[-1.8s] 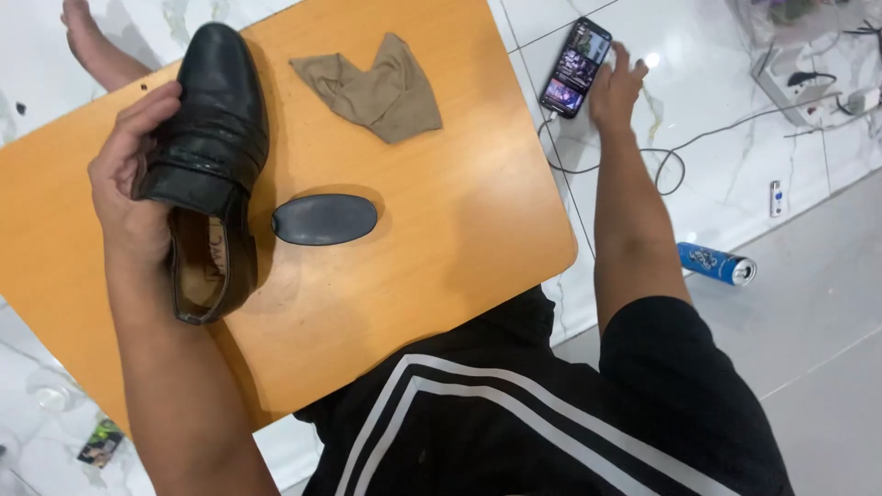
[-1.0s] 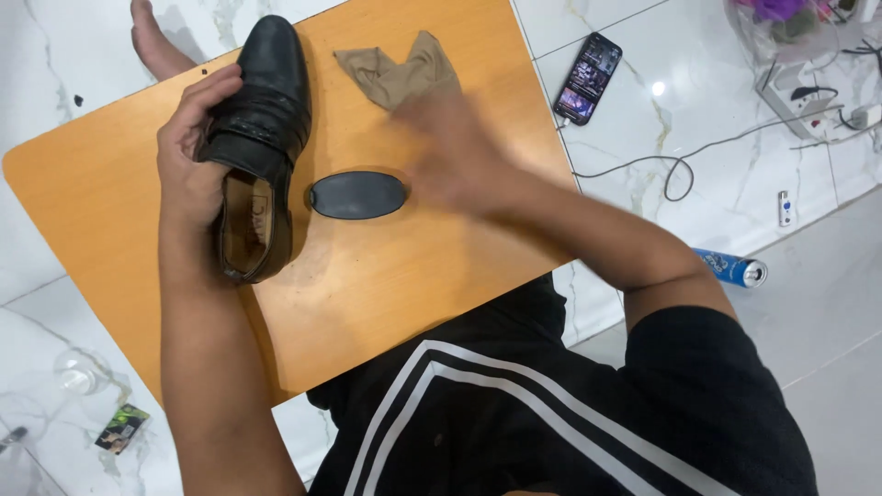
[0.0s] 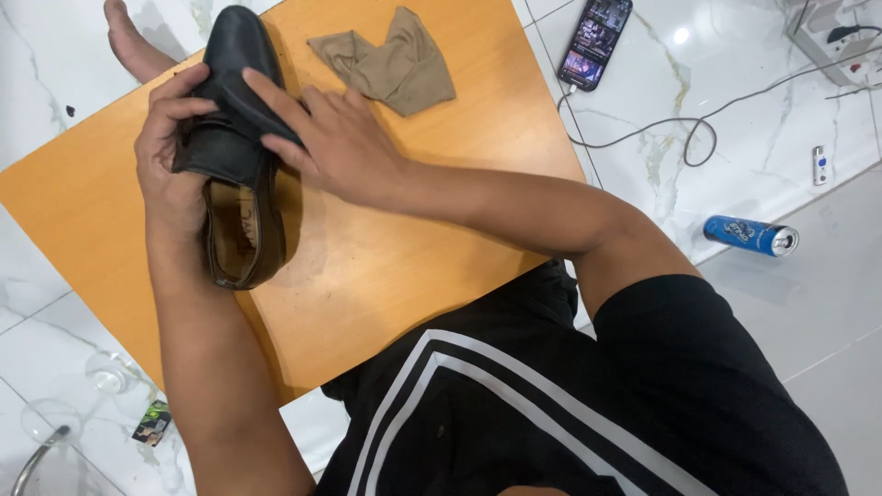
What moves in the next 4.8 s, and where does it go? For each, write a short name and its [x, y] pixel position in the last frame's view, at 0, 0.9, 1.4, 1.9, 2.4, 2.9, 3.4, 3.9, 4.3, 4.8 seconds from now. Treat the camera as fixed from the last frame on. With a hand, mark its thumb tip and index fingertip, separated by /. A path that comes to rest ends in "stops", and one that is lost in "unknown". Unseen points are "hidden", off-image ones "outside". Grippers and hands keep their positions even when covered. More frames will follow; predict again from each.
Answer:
black leather shoe: [232, 145] [238, 145] [234, 149] [232, 147] [228, 145] [255, 160] [248, 158] [256, 150] [243, 165] [240, 170]
dark oval shoe brush: [262, 110] [260, 110] [263, 109] [273, 114] [296, 121] [283, 135] [274, 148] [289, 90] [256, 135] [267, 113]
left hand: [226, 142]/[216, 116] [227, 137]/[211, 126] [226, 136]/[187, 134] [225, 139]/[184, 128] [226, 141]/[187, 122] [242, 160]/[220, 124] [236, 151]/[211, 118] [242, 153]/[220, 114] [231, 161]/[205, 120] [234, 161]/[212, 135]
right hand: [267, 138]/[255, 72] [262, 154]/[248, 77] [261, 145]/[254, 77] [277, 150]/[260, 83] [293, 153]/[304, 78] [304, 166]/[271, 104] [297, 187]/[261, 120] [299, 122]/[281, 52] [280, 173]/[239, 105] [282, 143]/[260, 71]

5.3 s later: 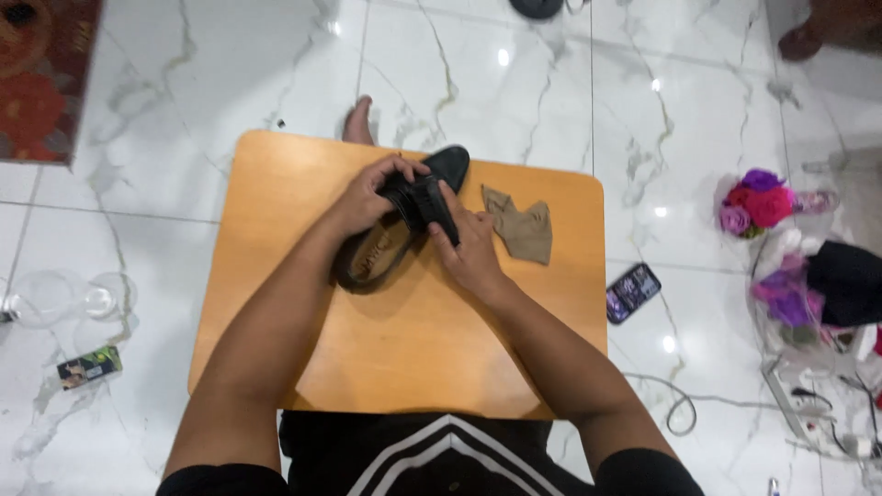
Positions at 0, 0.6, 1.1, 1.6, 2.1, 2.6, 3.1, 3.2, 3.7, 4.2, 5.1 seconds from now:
black leather shoe: [401, 215] [401, 222] [399, 220] [399, 219] [414, 222] [404, 226] [389, 207] [389, 211] [382, 212] stops
dark oval shoe brush: [436, 208] [436, 218] [431, 224] [443, 207] [459, 200] [458, 211] [429, 198] [431, 194] [422, 188] [422, 182] [408, 192]
left hand: [404, 208]/[411, 183] [411, 213]/[408, 193] [411, 214]/[412, 194] [416, 208]/[407, 195] [420, 221]/[420, 205] [388, 222]/[411, 203] [379, 204]/[394, 183] [370, 207]/[394, 186] [376, 207]/[393, 180] [388, 211]/[399, 188] [385, 203]/[390, 188]
right hand: [434, 227]/[444, 185] [435, 233]/[443, 191] [422, 243]/[435, 198] [437, 226]/[448, 184] [449, 217]/[462, 176] [451, 234]/[463, 190] [423, 219]/[431, 178] [426, 210]/[432, 172] [415, 202]/[423, 162] [418, 195]/[430, 155] [400, 207]/[413, 161]

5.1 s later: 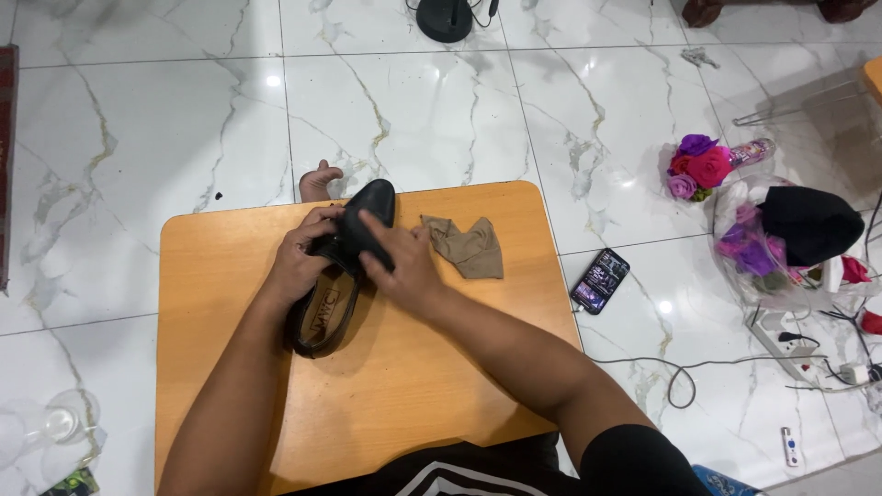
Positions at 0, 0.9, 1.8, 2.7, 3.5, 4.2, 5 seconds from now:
right hand: [361, 255]/[364, 207] [375, 240]/[377, 198] [370, 253]/[370, 208] [376, 243]/[375, 201] [371, 248]/[370, 204] [369, 238]/[370, 195] [352, 258]/[353, 211]

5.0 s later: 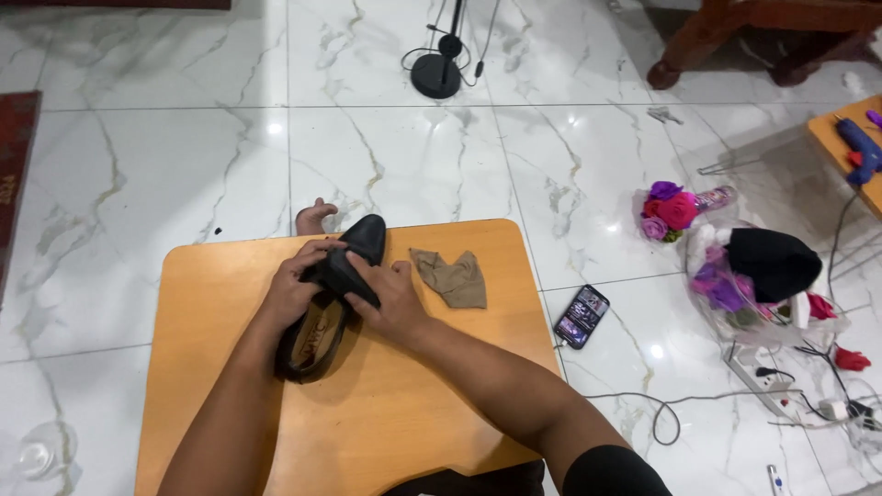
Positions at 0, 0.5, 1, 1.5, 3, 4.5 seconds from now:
dark oval shoe brush: [351, 277] [366, 259] stops
right hand: [345, 295]/[348, 251] [366, 272]/[366, 238] stops

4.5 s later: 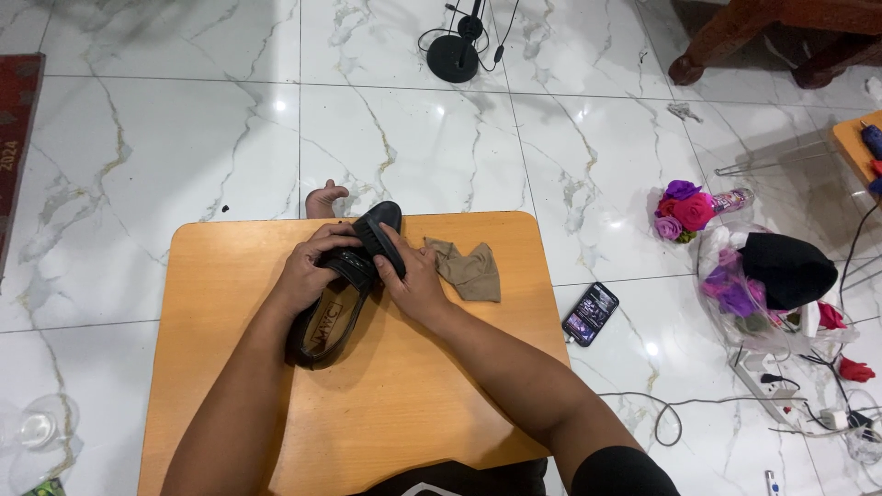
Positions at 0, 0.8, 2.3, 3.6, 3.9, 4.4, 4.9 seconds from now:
left hand: [350, 273]/[362, 245] [349, 274]/[357, 223] [354, 262]/[367, 223] [343, 272]/[359, 225] stops

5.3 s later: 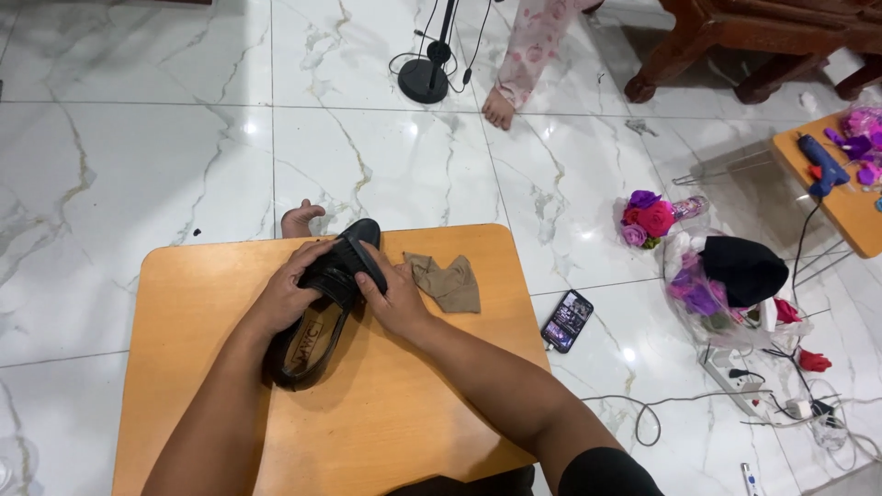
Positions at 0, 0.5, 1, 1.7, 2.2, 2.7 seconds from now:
dark oval shoe brush: [362, 263] [363, 265] [364, 265] [361, 270] [376, 262] [387, 263]
left hand: [327, 292]/[337, 242] [326, 295]/[338, 244] [328, 296]/[339, 247] [322, 298]/[345, 258] [324, 301]/[343, 260] [323, 309]/[343, 271]
right hand: [359, 273]/[358, 240] [360, 275]/[360, 238] [362, 276]/[362, 241] [362, 279]/[357, 246] [382, 275]/[377, 248] [392, 276]/[382, 251]

